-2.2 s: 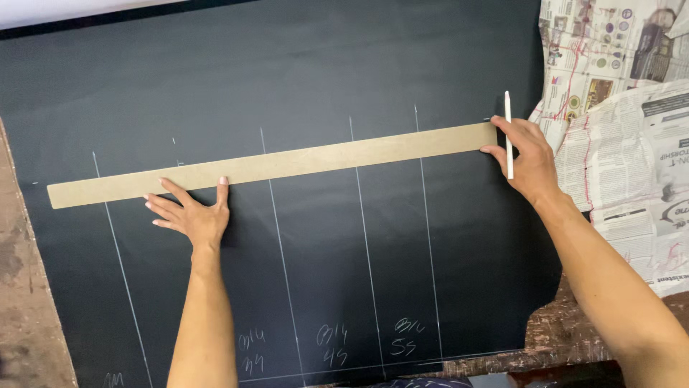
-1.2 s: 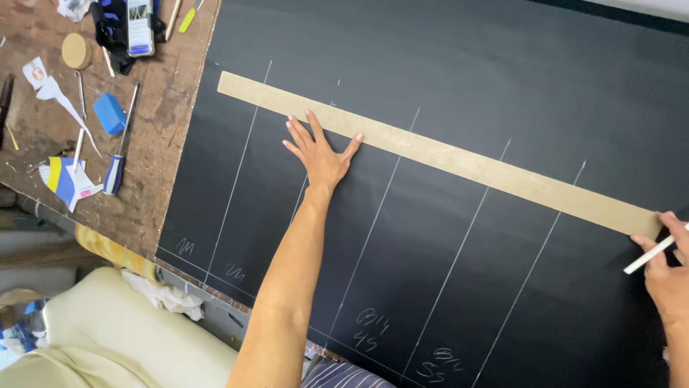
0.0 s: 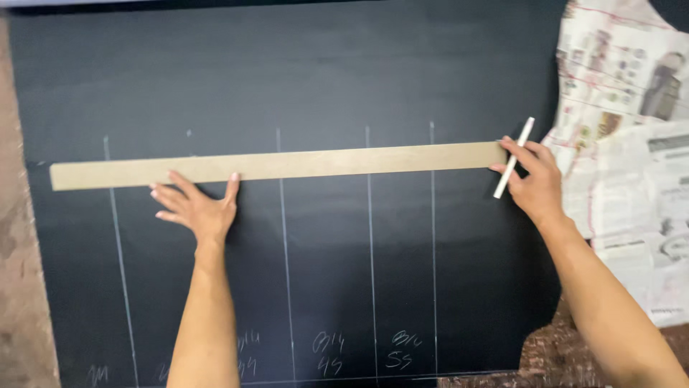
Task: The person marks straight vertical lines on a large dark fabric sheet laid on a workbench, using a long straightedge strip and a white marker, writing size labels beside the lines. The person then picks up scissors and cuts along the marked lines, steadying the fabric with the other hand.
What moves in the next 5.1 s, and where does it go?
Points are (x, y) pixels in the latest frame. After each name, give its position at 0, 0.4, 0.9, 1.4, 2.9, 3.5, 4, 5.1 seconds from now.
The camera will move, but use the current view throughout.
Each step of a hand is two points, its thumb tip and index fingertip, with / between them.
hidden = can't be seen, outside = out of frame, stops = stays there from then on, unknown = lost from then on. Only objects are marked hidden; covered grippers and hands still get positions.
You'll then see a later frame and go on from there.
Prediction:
long tan straightedge strip: (278, 165) (283, 165) (316, 159) (300, 158) (281, 155) (270, 156) (263, 156) (244, 159)
white marking pencil: (514, 157) (513, 156) (496, 114) (308, 134) (486, 123) (431, 142) hidden (467, 149)
left hand: (239, 175)/(165, 172) (240, 176)/(164, 173) (245, 171)/(164, 173) (247, 168)/(166, 171) (251, 164)/(171, 166) (179, 162)/(119, 166) (151, 163)/(92, 165) (167, 169)/(93, 168)
right hand: (491, 164)/(503, 138) (491, 164)/(502, 137) (507, 119)/(489, 113) (299, 135)/(293, 134) (465, 128)/(466, 125) (416, 164)/(422, 145) unknown

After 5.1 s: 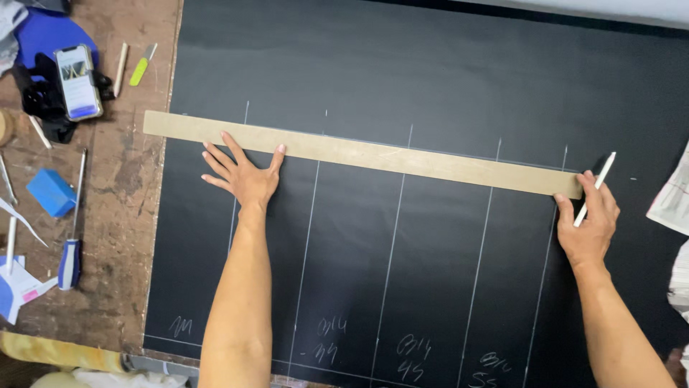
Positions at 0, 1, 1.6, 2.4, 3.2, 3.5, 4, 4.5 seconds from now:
long tan straightedge strip: (364, 154) (376, 157) (383, 157) (363, 155) (342, 155) (369, 161) (347, 157) (419, 328)
white marking pencil: (595, 189) hidden (579, 216) (576, 161) (264, 120) (183, 114) (510, 156) (575, 382)
left hand: (285, 149)/(220, 134) (292, 152)/(218, 134) (293, 151)/(220, 133) (291, 152)/(220, 134) (299, 155)/(223, 135) (300, 154)/(223, 135) (295, 158)/(224, 141) (342, 282)/(288, 268)
right hand: (556, 196)/(576, 177) (545, 188)/(545, 181) (559, 190)/(562, 190) (581, 160)/(567, 147) (246, 115)/(242, 115) (155, 107)/(149, 106) (481, 173)/(487, 153) outside/(557, 373)

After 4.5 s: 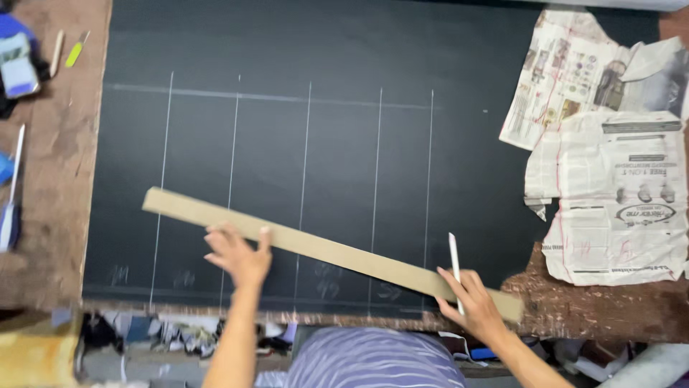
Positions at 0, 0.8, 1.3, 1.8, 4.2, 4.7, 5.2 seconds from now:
long tan straightedge strip: (334, 253) (611, 248) (650, 260) (656, 209) (627, 183) stops
white marking pencil: (456, 274) outside (678, 353) outside outside stops
left hand: (269, 228)/(219, 219) (395, 262)/(377, 234) (386, 273)/(373, 246) (399, 264)/(373, 246) unknown
right hand: (440, 299)/(440, 267) (639, 374)/(667, 372) (639, 329)/(669, 331) (681, 280)/outside outside outside outside

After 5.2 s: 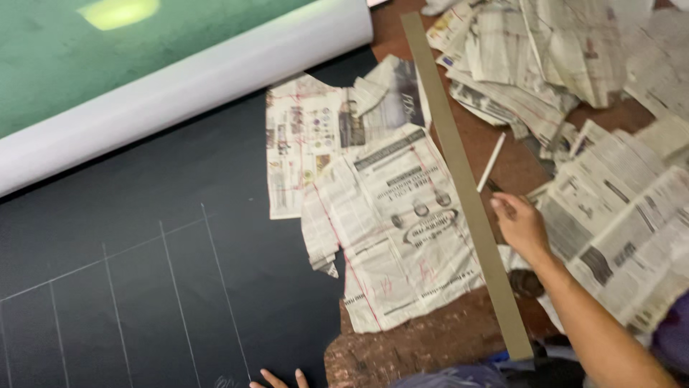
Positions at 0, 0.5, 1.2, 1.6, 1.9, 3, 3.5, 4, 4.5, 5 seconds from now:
scissors with red and black handles: (500, 197) (500, 197) (500, 197) (500, 197) (498, 192) (409, 332) (402, 344) (406, 343) (412, 341) (413, 342)
left hand: (298, 356)/(255, 358) (310, 363)/(257, 362) (312, 362)/(256, 362) (312, 360)/(258, 361) (313, 361)/(257, 361) (311, 367)/(260, 367) (312, 366)/(263, 363) (319, 366)/(263, 364) stops
right hand: (490, 198)/(493, 191) (469, 235)/(475, 214) (470, 239)/(477, 214) (485, 200)/(489, 181) (487, 193)/(495, 166) (393, 350)/(367, 334) (397, 350)/(380, 335) (424, 353)/(403, 329) (436, 351)/(419, 331) (441, 360)/(422, 332)

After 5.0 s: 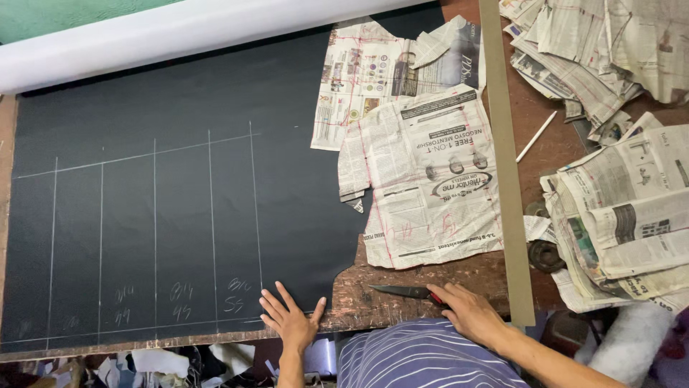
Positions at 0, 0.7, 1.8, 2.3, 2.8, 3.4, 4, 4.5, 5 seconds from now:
scissors with red and black handles: (420, 293) (421, 291) (429, 290) (427, 291) (436, 313) (355, 387) (301, 371) (296, 370) (294, 359)
right hand: (444, 313)/(432, 284) (452, 314)/(429, 277) (460, 308)/(432, 276) (459, 309)/(432, 275) (462, 337)/(445, 314) outside outside outside outside

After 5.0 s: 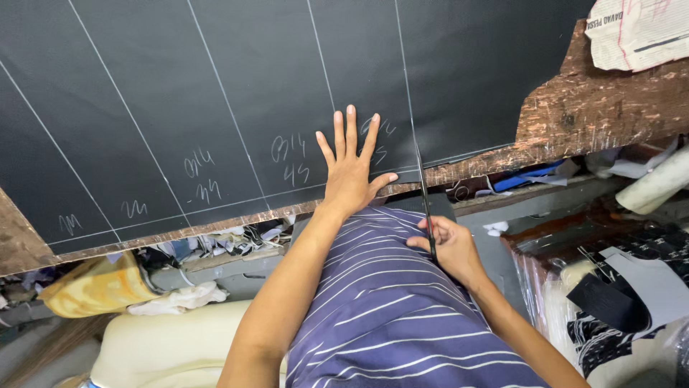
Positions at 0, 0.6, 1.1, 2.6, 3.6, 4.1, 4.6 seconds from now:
scissors with red and black handles: (425, 199) (422, 177) (418, 149) (402, 34) outside outside outside
right hand: (409, 241)/(419, 229) (405, 215)/(415, 206) (401, 191)/(405, 179) (382, 77)/(396, 74) outside outside outside

